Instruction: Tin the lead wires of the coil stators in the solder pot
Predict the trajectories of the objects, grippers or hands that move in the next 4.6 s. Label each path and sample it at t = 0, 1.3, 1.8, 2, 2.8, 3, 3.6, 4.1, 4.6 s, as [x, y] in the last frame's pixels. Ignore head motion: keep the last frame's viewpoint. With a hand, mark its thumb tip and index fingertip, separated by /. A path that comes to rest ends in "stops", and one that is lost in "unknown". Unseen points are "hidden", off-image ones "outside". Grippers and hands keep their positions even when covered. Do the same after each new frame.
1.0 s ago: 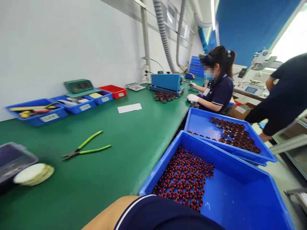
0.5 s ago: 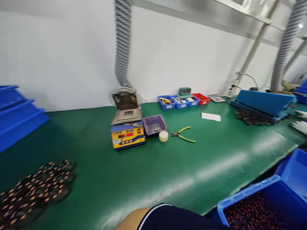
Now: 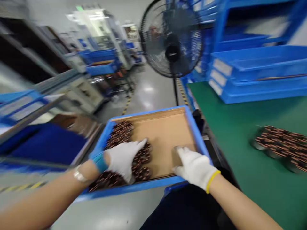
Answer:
bunch of copper-wound coil stators: [142, 160] [135, 163] [142, 157] [141, 156] [139, 158] [143, 154] [147, 148] [148, 148] [171, 141]
left hand: [138, 173]/[149, 142] [125, 169]/[144, 140] [127, 172]/[141, 140] [133, 162]/[142, 137] [137, 175]/[139, 150] [139, 171]/[143, 147] [144, 161]/[143, 143] [147, 157]/[147, 144] [165, 150]/[168, 132]
right hand: [172, 169]/[174, 149] [146, 172]/[136, 147] [148, 168]/[143, 142] [149, 169]/[143, 142] [149, 169]/[146, 143] [153, 164]/[151, 141] [153, 165]/[152, 138] [152, 164]/[154, 140] [171, 159]/[180, 129]

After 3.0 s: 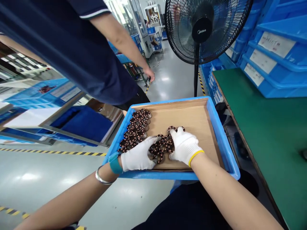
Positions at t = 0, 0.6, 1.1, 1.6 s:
bunch of copper-wound coil stators: [162, 146] [166, 140] [167, 140] [197, 138]
left hand: [157, 163]/[163, 139] [162, 153]/[162, 134] [166, 150]/[166, 135] [188, 147]/[192, 127]
right hand: [172, 158]/[171, 133] [171, 158]/[172, 130] [170, 158]/[174, 133] [196, 160]/[211, 126]

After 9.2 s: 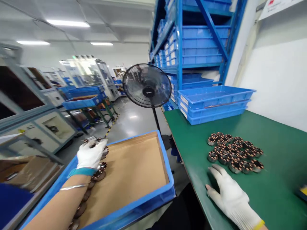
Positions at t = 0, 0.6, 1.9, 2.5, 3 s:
handful of copper-wound coil stators: hidden [207, 149] [210, 152] stops
right hand: [210, 183]/[208, 168] [213, 183]/[217, 163] [211, 185]/[214, 167] [211, 184]/[214, 167] [211, 185]/[213, 172]

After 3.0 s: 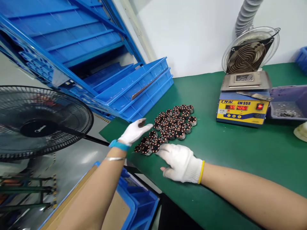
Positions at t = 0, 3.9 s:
left hand: [151, 131]/[146, 123] outside
right hand: [161, 174]/[159, 159] [172, 145]/[173, 140]

